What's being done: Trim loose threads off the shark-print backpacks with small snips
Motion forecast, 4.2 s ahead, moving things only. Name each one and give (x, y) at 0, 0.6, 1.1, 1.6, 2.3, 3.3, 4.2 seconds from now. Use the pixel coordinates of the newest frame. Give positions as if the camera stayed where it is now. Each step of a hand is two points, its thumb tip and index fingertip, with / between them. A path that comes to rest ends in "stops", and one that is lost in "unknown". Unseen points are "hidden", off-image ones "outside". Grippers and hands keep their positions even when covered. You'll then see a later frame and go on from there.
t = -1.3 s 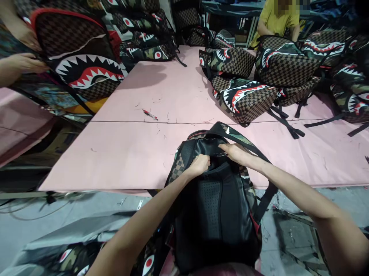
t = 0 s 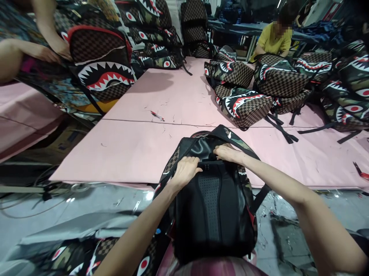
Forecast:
checkered shark-print backpack with black padded back: (212, 193) (211, 205) (206, 217) (205, 220) (212, 220) (212, 220) (202, 173)
left hand: (201, 169)/(199, 164) outside/(214, 263) outside outside/(206, 274) (200, 254)/(204, 254) (213, 234)/(217, 218) (170, 134)/(167, 129)
right hand: (218, 157)/(217, 156) (240, 235)/(237, 223) (231, 253)/(224, 243) (225, 239)/(219, 223) (233, 236)/(226, 224) (244, 231)/(234, 213) (247, 141)/(245, 140)

